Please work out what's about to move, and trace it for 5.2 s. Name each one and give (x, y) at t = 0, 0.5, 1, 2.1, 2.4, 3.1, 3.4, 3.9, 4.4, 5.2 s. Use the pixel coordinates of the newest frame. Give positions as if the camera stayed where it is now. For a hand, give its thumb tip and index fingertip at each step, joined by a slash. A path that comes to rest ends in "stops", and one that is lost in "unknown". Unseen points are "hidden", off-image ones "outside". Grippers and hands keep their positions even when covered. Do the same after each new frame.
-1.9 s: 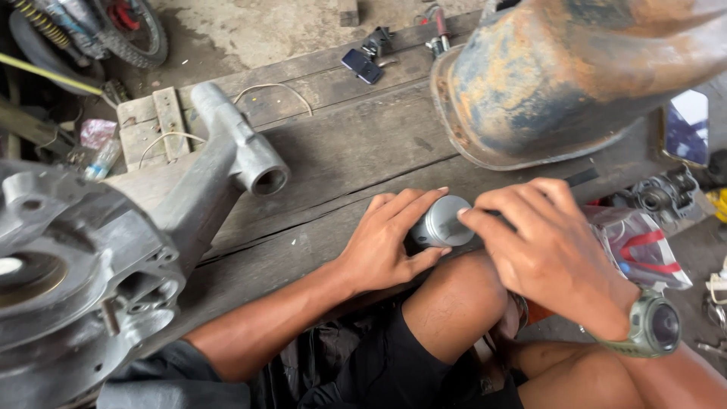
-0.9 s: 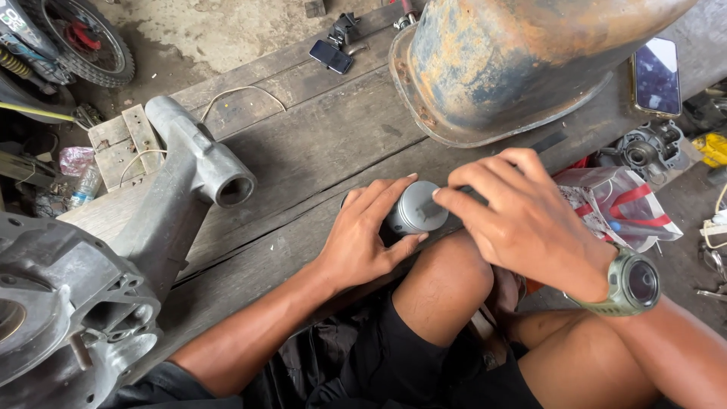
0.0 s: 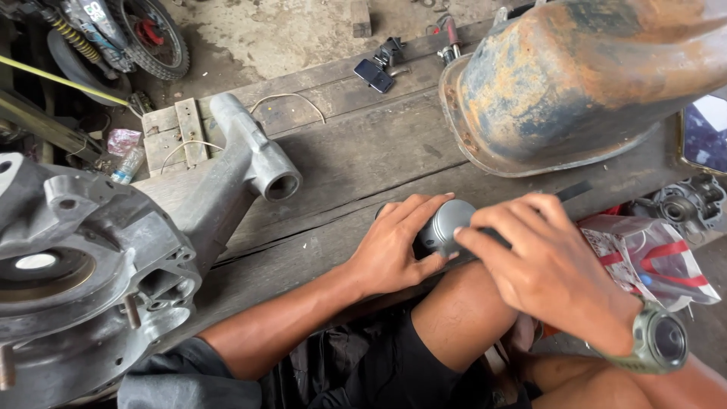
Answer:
thin dark saw blade: (511, 224) (518, 208) (526, 205) (520, 205) (521, 201) (516, 206) (499, 221) (521, 202) (502, 222) (495, 225)
left hand: (453, 255)/(452, 196) (456, 254)/(450, 193) (457, 251)/(448, 190) (454, 249)/(443, 190) (452, 249)/(440, 191) (452, 249)/(440, 190) (445, 246)/(441, 191) (453, 249)/(440, 190) (441, 249)/(442, 192) (437, 251)/(442, 192)
right hand: (483, 239)/(463, 235) (501, 229)/(470, 222) (507, 223)/(479, 213) (503, 224)/(475, 214) (507, 216)/(478, 210) (498, 225)/(468, 216) (483, 236)/(455, 230) (504, 216)/(476, 210) (490, 237)/(459, 229) (482, 237)/(455, 234)

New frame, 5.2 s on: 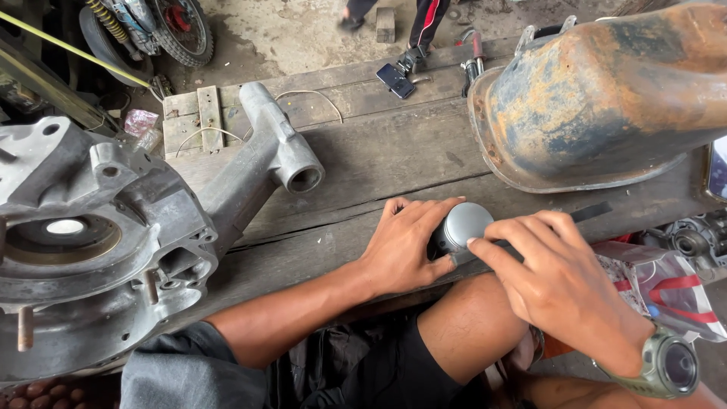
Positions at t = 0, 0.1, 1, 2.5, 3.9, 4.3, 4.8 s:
thin dark saw blade: (517, 239) (539, 224) (525, 240) (530, 232) (543, 230) (539, 233) (523, 237)
left hand: (452, 260)/(463, 202) (469, 259)/(461, 199) (463, 260)/(462, 201) (468, 258)/(463, 199) (469, 259)/(462, 200) (469, 260)/(462, 199) (459, 259)/(463, 201)
right hand: (502, 250)/(475, 244) (517, 240)/(490, 230) (511, 251)/(483, 240) (518, 247)/(489, 238) (520, 241)/(499, 231) (517, 245)/(494, 237) (512, 253)/(484, 242)

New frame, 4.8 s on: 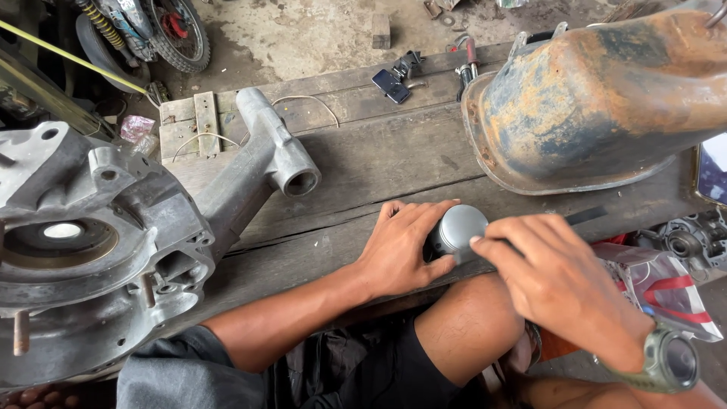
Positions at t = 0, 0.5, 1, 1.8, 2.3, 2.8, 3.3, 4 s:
thin dark saw blade: (517, 239) (542, 222) (514, 241) (533, 230) (529, 235) (524, 238) (544, 228) (524, 239)
right hand: (506, 255)/(478, 244) (511, 234)/(497, 224) (501, 257)/(473, 246) (514, 243)/(488, 231) (510, 248)/(483, 237) (508, 250)/(481, 241) (513, 240)/(494, 227) (504, 250)/(480, 239)

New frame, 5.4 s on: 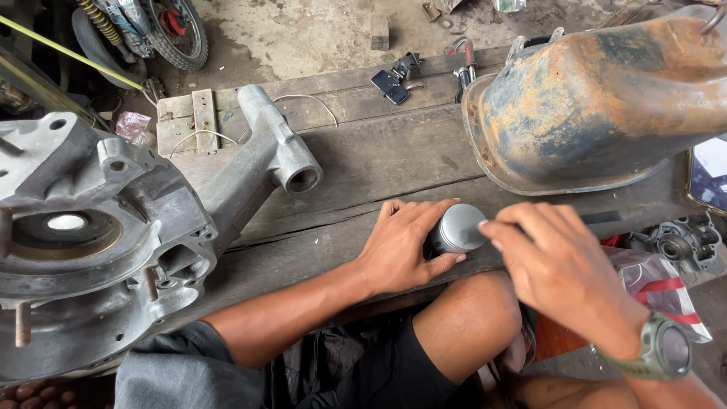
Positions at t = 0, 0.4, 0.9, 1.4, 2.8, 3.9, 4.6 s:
thin dark saw blade: (534, 229) (522, 233) (509, 240) (538, 216) (514, 238) (519, 233) (511, 240)
right hand: (500, 241)/(484, 228) (504, 243)/(478, 232) (492, 255)/(465, 244) (511, 227)/(491, 218) (498, 250)/(468, 240) (503, 246)/(474, 231) (495, 253)/(465, 240)

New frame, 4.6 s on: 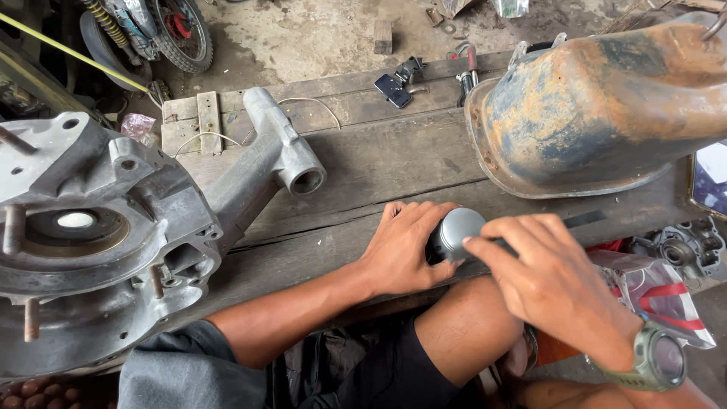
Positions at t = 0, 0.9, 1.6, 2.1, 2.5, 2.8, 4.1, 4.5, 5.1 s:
thin dark saw blade: (513, 243) (536, 230) (533, 238) (521, 244) (520, 238) (512, 245) (545, 226) (537, 236) (540, 241)
right hand: (498, 256)/(468, 243) (505, 242)/(487, 229) (501, 248)/(482, 235) (495, 252)/(475, 242) (497, 250)/(476, 236) (491, 253)/(467, 242) (508, 232)/(491, 219) (499, 241)/(482, 230) (505, 242)/(488, 227)

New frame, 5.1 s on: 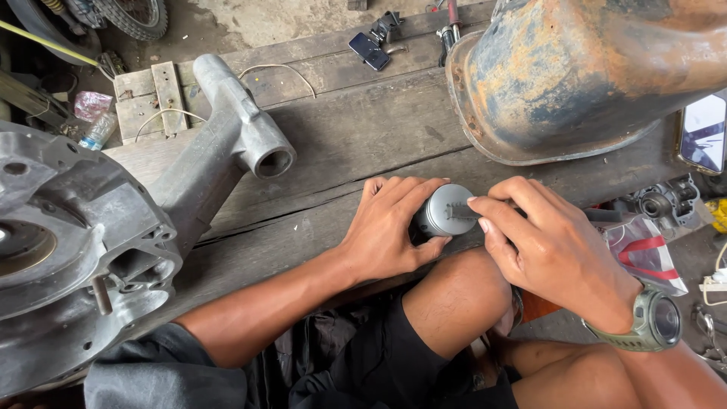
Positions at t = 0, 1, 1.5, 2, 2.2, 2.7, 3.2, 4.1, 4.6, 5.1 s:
silver metal piston: (448, 211) (448, 205) (452, 197) (455, 199) (454, 200) (450, 203) stops
thin dark saw blade: (528, 214) (551, 181) (605, 194) (646, 164) (644, 169) (645, 180) (572, 197) (670, 212) stops
rusty metal fuel tank: (587, 64) (615, 62) (598, 86) (600, 84) (600, 84) (600, 84) (597, 79) (611, 95) stops
left hand: (447, 241)/(446, 183) (444, 235)/(446, 177) (451, 220)/(452, 171) (452, 221)/(455, 172) (455, 222)/(455, 173) (451, 228)/(452, 178) stops
right hand: (491, 217)/(473, 201) (509, 167)/(510, 177) (560, 189)/(568, 205) (605, 134)/(607, 83) (613, 148)/(592, 92) (587, 156)/(577, 107) (515, 183)/(512, 161) (616, 172)/(621, 126) (620, 195)/(623, 116) (623, 194)/(626, 114)

